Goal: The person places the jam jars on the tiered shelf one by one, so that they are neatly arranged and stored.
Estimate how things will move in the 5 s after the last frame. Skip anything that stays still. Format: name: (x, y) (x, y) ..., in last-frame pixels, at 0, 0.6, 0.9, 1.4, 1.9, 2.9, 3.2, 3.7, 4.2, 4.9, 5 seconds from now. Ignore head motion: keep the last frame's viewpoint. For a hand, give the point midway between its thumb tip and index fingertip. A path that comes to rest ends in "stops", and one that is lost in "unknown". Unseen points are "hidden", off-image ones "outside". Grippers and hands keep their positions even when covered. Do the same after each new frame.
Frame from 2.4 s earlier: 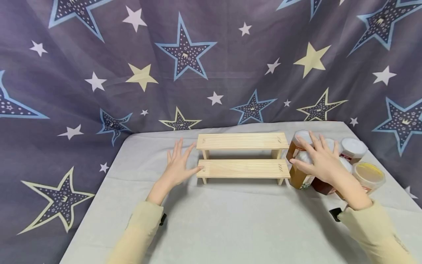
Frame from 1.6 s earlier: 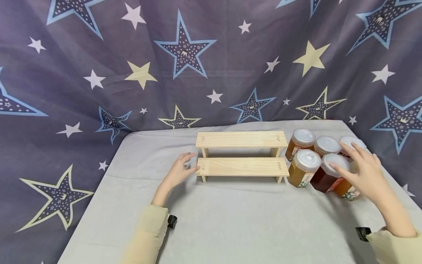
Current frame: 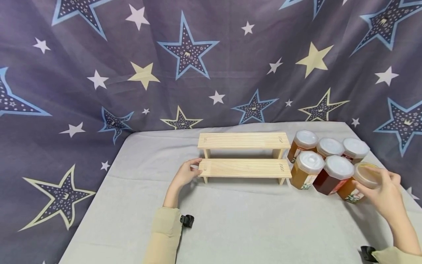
amber jar with yellowish lid: (360, 183) (363, 183) (372, 175) (378, 164) (368, 151) (294, 133) (274, 130) (242, 127) (222, 125) (217, 127) (217, 126)
right hand: (357, 176) (361, 172) (369, 163) (371, 150) (363, 139) (288, 121) (267, 119) (233, 117) (212, 116) (206, 120) (206, 119)

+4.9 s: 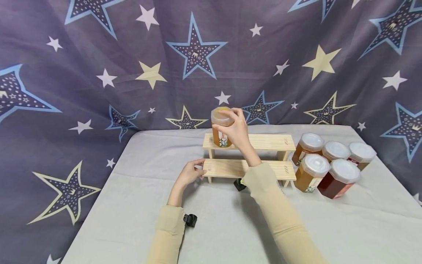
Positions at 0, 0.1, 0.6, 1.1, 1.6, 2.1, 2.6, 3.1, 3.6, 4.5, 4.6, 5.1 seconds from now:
right hand: (212, 119) (212, 119) (226, 119) (237, 130) (258, 142) (285, 147) (309, 154) (325, 159) (332, 164) (334, 167) stops

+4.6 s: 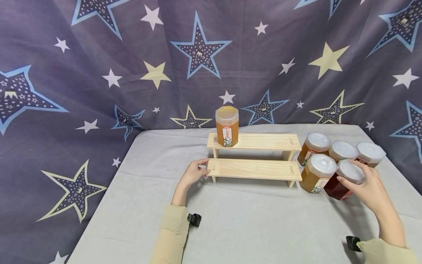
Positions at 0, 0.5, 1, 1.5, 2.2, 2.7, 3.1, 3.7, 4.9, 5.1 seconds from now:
dark red jar with white lid: (344, 180) (344, 180) (348, 177) (354, 167) (360, 155) (354, 148) (337, 142) (311, 136) (261, 128) (257, 127)
right hand: (341, 167) (340, 168) (345, 166) (351, 157) (356, 143) (351, 136) (332, 129) (305, 124) (253, 115) (248, 115)

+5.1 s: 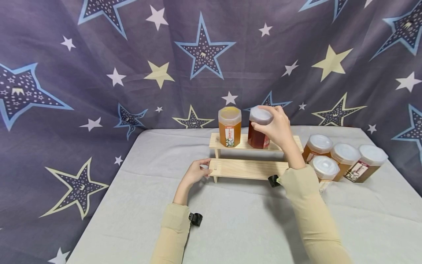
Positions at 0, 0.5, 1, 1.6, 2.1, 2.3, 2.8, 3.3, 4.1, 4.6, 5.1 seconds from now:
right hand: (251, 116) (244, 117) (246, 117) (253, 119) (265, 124) (269, 128) (279, 137) (290, 148) (305, 158) (313, 163) (313, 164)

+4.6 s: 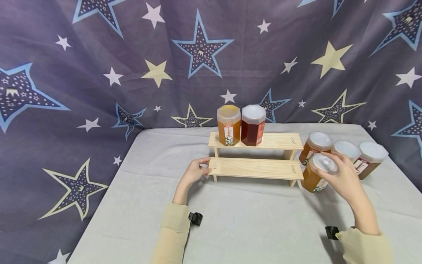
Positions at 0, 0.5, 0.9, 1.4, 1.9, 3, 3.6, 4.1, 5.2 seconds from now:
amber jar with white lid: (319, 173) (319, 173) (318, 172) (318, 173) (319, 173) (317, 158) (309, 145) (302, 135) (284, 126)
right hand: (313, 161) (313, 162) (313, 163) (313, 164) (312, 163) (313, 146) (304, 133) (297, 122) (276, 112)

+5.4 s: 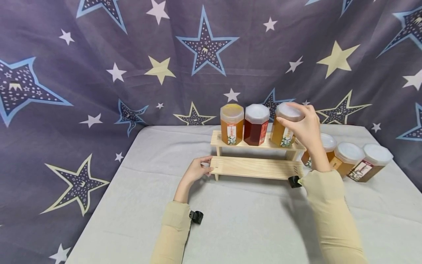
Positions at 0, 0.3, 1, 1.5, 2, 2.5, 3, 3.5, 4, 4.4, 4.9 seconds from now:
right hand: (278, 112) (275, 113) (284, 115) (296, 117) (315, 125) (339, 133) (362, 142) (370, 150) (369, 152) stops

